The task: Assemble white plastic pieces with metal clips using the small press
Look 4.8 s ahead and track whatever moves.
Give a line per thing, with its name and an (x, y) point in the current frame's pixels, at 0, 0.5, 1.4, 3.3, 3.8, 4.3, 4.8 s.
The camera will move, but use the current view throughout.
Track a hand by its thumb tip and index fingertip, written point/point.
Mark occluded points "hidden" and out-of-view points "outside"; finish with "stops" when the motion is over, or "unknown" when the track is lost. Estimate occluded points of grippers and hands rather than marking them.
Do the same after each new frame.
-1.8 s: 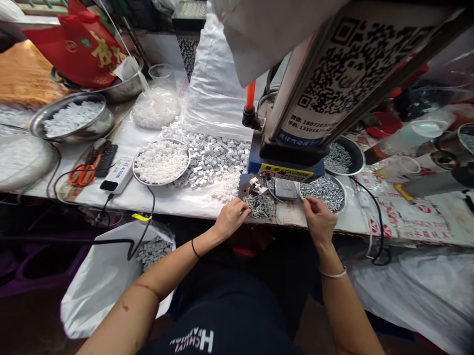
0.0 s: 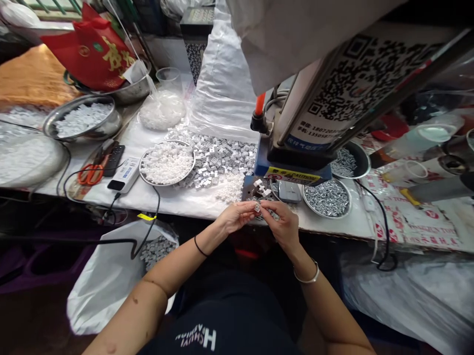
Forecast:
white plastic piece: (257, 208) (259, 206) (265, 183) (266, 189) hidden hidden hidden
left hand: (258, 205)/(259, 204) (259, 208)/(260, 206) (261, 181)/(264, 181) (267, 183)/(263, 186) (258, 212)/(256, 212) (256, 211)/(254, 214) (257, 210)/(259, 210)
right hand: (263, 208)/(259, 205) (261, 216)/(253, 211) (268, 185)/(265, 183) (286, 196)/(282, 194) (320, 202)/(320, 203) (322, 202)/(324, 203) (326, 201)/(323, 196)

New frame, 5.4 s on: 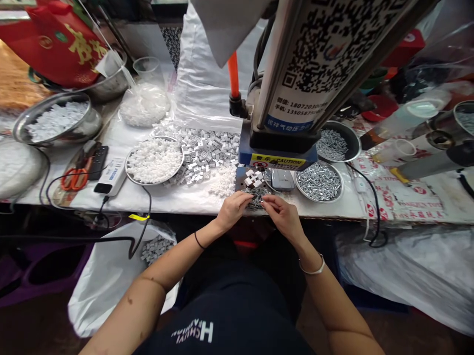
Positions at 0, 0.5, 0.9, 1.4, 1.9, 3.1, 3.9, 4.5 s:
small metal clip: (261, 200) (264, 200) (255, 199) (248, 200) (254, 201) hidden hidden hidden
white plastic piece: hidden hidden hidden hidden hidden (249, 199) (255, 174) (253, 174)
left hand: (251, 199)/(256, 198) (250, 200)/(257, 195) (253, 200)/(254, 193) (247, 195)/(251, 192) (209, 177)/(208, 175) (250, 202)/(251, 187) (255, 180)/(258, 170) (256, 180)/(258, 169)
right hand: (265, 204)/(262, 199) (266, 202)/(264, 198) (259, 203)/(259, 197) (252, 202)/(248, 199) (256, 205)/(257, 200) (252, 206)/(247, 201) (259, 176)/(256, 175) (257, 176)/(253, 176)

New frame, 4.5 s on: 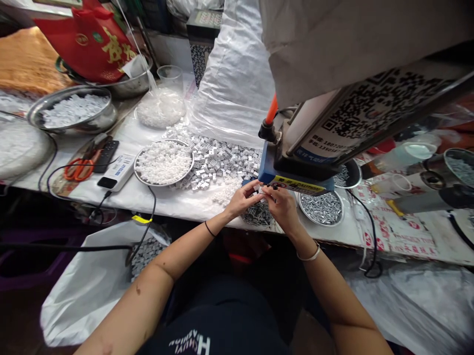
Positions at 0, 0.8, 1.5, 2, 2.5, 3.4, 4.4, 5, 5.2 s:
small metal clip: hidden hidden hidden hidden hidden hidden (273, 209) (257, 209) (253, 210)
left hand: (263, 196)/(265, 185) (257, 189)/(261, 186) (267, 197)/(267, 189) (262, 185)/(263, 187) (266, 184)/(264, 188) (255, 213)/(254, 210) (259, 212)/(259, 210) (257, 212)/(257, 206) (248, 204)/(252, 201)
right hand: (265, 192)/(260, 192) (278, 210)/(269, 200) (280, 213)/(279, 203) (264, 193)/(261, 190) unknown

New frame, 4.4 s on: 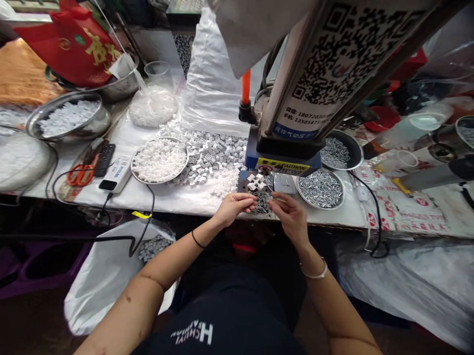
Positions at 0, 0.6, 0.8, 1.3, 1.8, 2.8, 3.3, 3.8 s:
small metal clip: (270, 196) (253, 198) (249, 199) (253, 206) (259, 202) hidden hidden hidden
white plastic piece: hidden hidden hidden hidden (233, 184) (251, 203) (258, 178) (257, 180)
left hand: (255, 200)/(256, 198) (253, 200)/(253, 194) (244, 193)/(248, 190) (216, 175)/(218, 174) (229, 184)/(233, 180) (250, 200)/(254, 199) (253, 189)/(251, 176) (255, 184)/(259, 175)
right hand: (272, 202)/(273, 195) (254, 201)/(253, 198) (252, 203)/(251, 200) (254, 209)/(254, 206) (261, 207)/(261, 203) (254, 212)/(249, 206) (264, 183)/(260, 181) (261, 180)/(257, 181)

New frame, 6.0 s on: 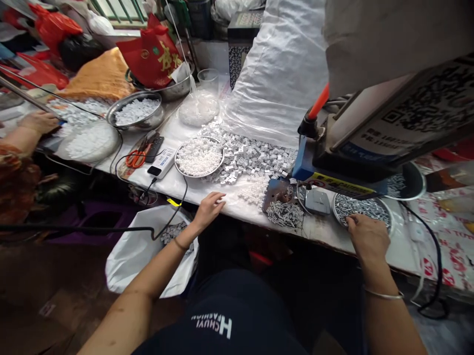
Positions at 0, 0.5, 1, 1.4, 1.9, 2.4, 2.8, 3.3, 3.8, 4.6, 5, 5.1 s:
small metal clip: hidden hidden hidden (349, 213) (305, 216) (285, 209) (282, 210) (287, 219) (292, 220) hidden hidden hidden
white plastic piece: hidden hidden hidden hidden hidden hidden hidden hidden (237, 183) (281, 216) (284, 219) (284, 222)
left hand: (223, 203)/(225, 197) (254, 193)/(255, 192) (293, 196)/(297, 197) (285, 200)/(284, 197) (279, 208)/(280, 211) (287, 210)/(287, 215) (245, 186)/(245, 185) (233, 185)/(236, 182) (234, 187)/(237, 182) (282, 214)/(282, 210) (285, 216)/(285, 205) (286, 217)/(285, 207)
right hand: (348, 217)/(347, 217) (351, 219)/(352, 221) (356, 216)/(357, 218) (349, 214)/(350, 211) (307, 219)/(305, 215) (289, 211)/(285, 209) (284, 214)/(281, 209) (288, 222)/(289, 220) (294, 224)/(294, 221) (290, 218)/(288, 214) (286, 227)/(282, 218) (286, 228)/(281, 222)

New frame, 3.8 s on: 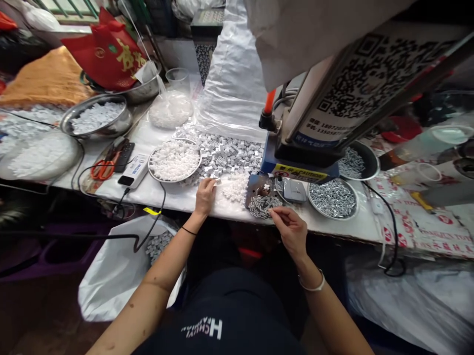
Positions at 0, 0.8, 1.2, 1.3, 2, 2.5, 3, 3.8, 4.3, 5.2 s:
white plastic piece: (217, 181) (260, 208) (263, 211) (264, 214) (269, 182) (269, 182) (269, 183) (266, 180) hidden hidden
small metal clip: hidden hidden hidden hidden hidden hidden hidden hidden (320, 200) (274, 199)
left hand: (215, 186)/(218, 180) (260, 206)/(261, 202) (263, 208)/(263, 197) (264, 208)/(264, 199) (269, 192)/(268, 179) (271, 190)/(273, 182) (272, 190)/(273, 184) (272, 184)/(269, 184) (261, 200)/(258, 200) (262, 203)/(262, 203)
right hand: (272, 213)/(273, 211) (268, 208)/(266, 205) (266, 217)/(261, 210) (266, 219)/(261, 214) (273, 184)/(271, 183) (273, 188)/(264, 185) (296, 208)/(288, 194) (316, 199)/(317, 201) (320, 198)/(325, 202) (275, 204)/(273, 199)

